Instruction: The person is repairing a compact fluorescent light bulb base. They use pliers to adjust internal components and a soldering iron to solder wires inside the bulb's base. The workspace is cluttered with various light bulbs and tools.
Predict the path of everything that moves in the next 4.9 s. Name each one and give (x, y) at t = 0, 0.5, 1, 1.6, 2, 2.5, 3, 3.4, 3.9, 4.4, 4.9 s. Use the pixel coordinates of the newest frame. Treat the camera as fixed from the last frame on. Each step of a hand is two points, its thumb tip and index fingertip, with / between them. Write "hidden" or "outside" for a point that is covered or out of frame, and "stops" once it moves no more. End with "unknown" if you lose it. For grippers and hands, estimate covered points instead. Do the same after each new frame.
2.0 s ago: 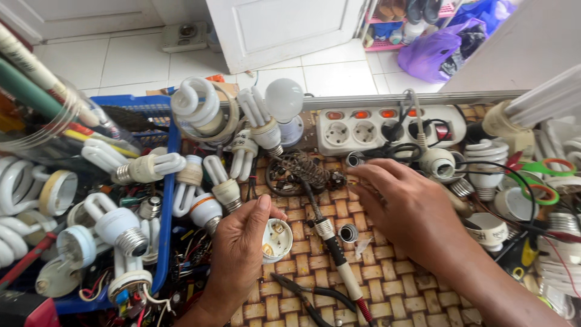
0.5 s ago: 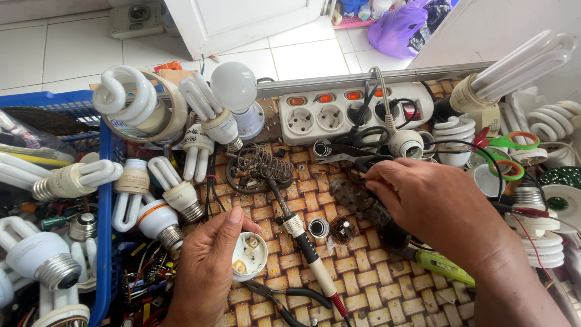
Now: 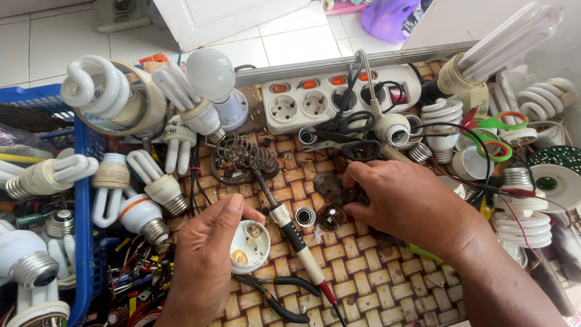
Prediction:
white round CFL bulb base: (248, 246) (271, 239) (283, 225) (273, 235) (286, 230) (283, 242) (278, 242) (278, 241) (281, 240) (299, 243) (314, 243)
dark brown worn cylindrical tool: (347, 196) (372, 190) (388, 196) (371, 210) (366, 230) stops
left hand: (236, 201)/(258, 224) (258, 190)/(281, 216) (269, 180)/(291, 207) (261, 196)/(282, 217) (274, 187)/(295, 214) (267, 200)/(292, 221) (262, 202)/(284, 221) (262, 201)/(284, 220) (264, 200)/(288, 219) (292, 198)/(311, 223) (313, 213)/(324, 225)
right hand: (348, 212)/(355, 189) (377, 209)/(379, 188) (391, 217)/(392, 195) (375, 223)/(374, 201) (356, 172)/(361, 154) (343, 170)/(348, 161) (352, 170)/(353, 145) (362, 163)/(365, 149) (367, 165)/(360, 147) (389, 191)/(388, 191) (390, 207)/(385, 198)

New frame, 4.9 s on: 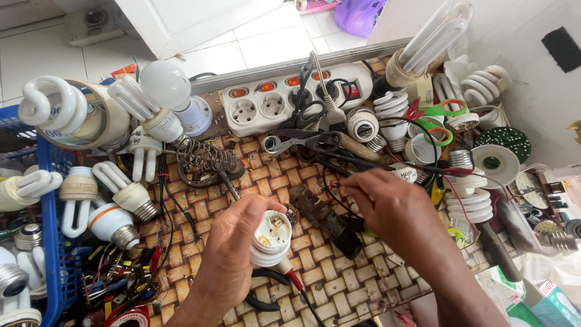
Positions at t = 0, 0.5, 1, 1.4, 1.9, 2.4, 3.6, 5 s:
white round CFL bulb base: (271, 234) (262, 241) (258, 241) (258, 242) (265, 240) (268, 239) (278, 245) (277, 244)
lime green utility knife: (379, 230) (379, 230) (379, 230) (379, 230) (379, 230) (379, 230) hidden (438, 221)
left hand: (265, 206)/(281, 216) (240, 203)/(275, 219) (237, 203)/(270, 218) (239, 205)/(270, 221) (249, 200)/(278, 220) (252, 199)/(281, 219) (266, 209)/(289, 229) (266, 208)/(288, 226)
right hand: (343, 195)/(339, 188) (331, 184)/(333, 181) (336, 183)/(339, 181) (336, 183)/(336, 178) (332, 184)/(338, 190) (350, 186)/(350, 187) (338, 201)/(345, 196) (335, 187)/(341, 193)

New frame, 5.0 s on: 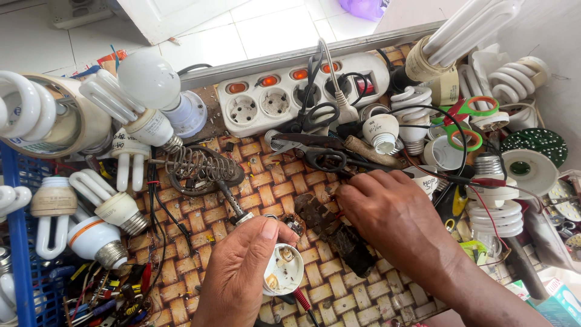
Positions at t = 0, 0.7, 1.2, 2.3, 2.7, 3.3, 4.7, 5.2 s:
white round CFL bulb base: (282, 268) (274, 265) (274, 267) (246, 267) (207, 248) (204, 245) (222, 246) (224, 248)
lime green utility knife: (472, 249) (445, 253) (427, 256) stops
left hand: (270, 227)/(295, 245) (262, 222)/(287, 242) (267, 223)/(286, 242) (261, 232)/(262, 233) (181, 263)/(214, 215) (231, 249)/(191, 220) (232, 253)/(232, 231) (236, 251)/(229, 223)
right hand: (347, 198)/(353, 205) (345, 191)/(348, 196) (337, 224)/(331, 222) (277, 243)/(266, 232) (246, 230)/(237, 225) (257, 229)/(246, 236) (241, 249)/(245, 237) (260, 229)/(257, 226)

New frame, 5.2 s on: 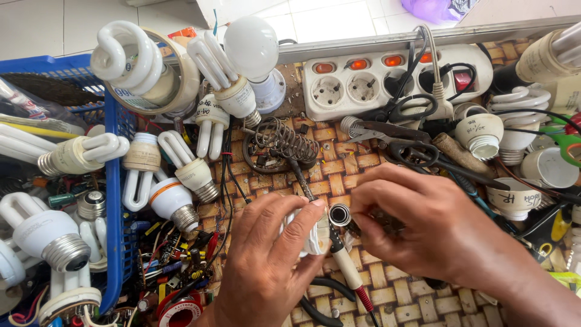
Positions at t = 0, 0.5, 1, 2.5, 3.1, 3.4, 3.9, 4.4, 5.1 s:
white round CFL bulb base: (310, 231) (316, 234) (318, 233) (317, 221) (313, 219) (312, 217) (305, 212) (296, 207) (298, 207)
left hand: (319, 236)/(322, 205) (337, 247)/(322, 205) (336, 246)/(322, 209) (334, 245)/(318, 237) (336, 237)/(313, 231) (334, 241)/(315, 232) (324, 231)/(311, 223) (313, 224)/(300, 203) (315, 223)/(300, 211)
right hand: (353, 217)/(352, 213) (335, 239)/(332, 234) (350, 218)/(343, 217) (346, 235)/(339, 233) (345, 234)/(333, 228) (347, 232)/(334, 229) (336, 224)/(325, 222) (327, 212)/(317, 209) (330, 211)/(319, 210)

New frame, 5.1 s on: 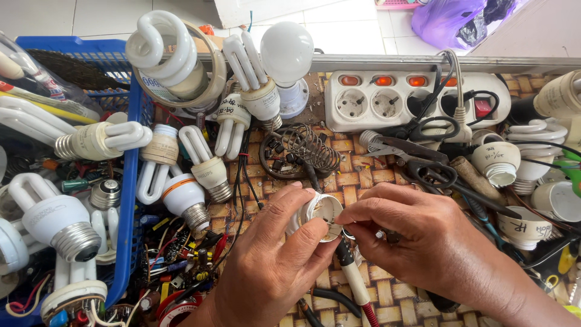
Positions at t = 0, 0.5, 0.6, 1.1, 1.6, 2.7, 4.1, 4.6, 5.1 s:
right hand: (352, 224)/(342, 221) (351, 225)/(343, 220) (352, 227)/(342, 220) (350, 226)/(342, 221) (349, 228)/(344, 223) (355, 231)/(347, 222) (352, 244)/(334, 221) (350, 242)/(344, 227) (346, 243)/(342, 231)

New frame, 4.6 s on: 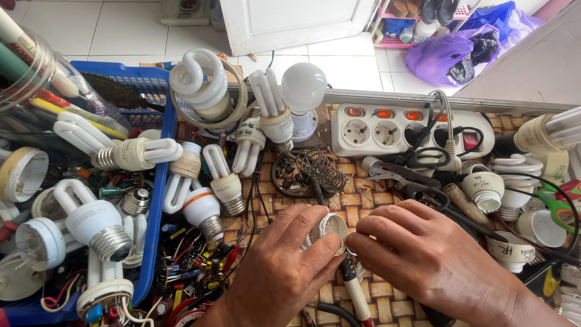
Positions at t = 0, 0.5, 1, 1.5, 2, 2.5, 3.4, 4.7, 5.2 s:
left hand: (343, 250)/(335, 237) (344, 252)/(335, 234) (345, 249)/(336, 230) (347, 255)/(333, 237) (338, 249)/(331, 222) (328, 241)/(322, 227) (319, 241)/(318, 237) (334, 259)/(332, 239) (336, 258)/(333, 247)
right hand: (356, 254)/(351, 241) (353, 255)/(349, 244) (354, 250)/(353, 246) (352, 254)/(352, 248) (350, 263)/(347, 249) (346, 262)/(335, 245) (339, 248)/(334, 231) (356, 269)/(345, 251) (346, 268)/(345, 262)

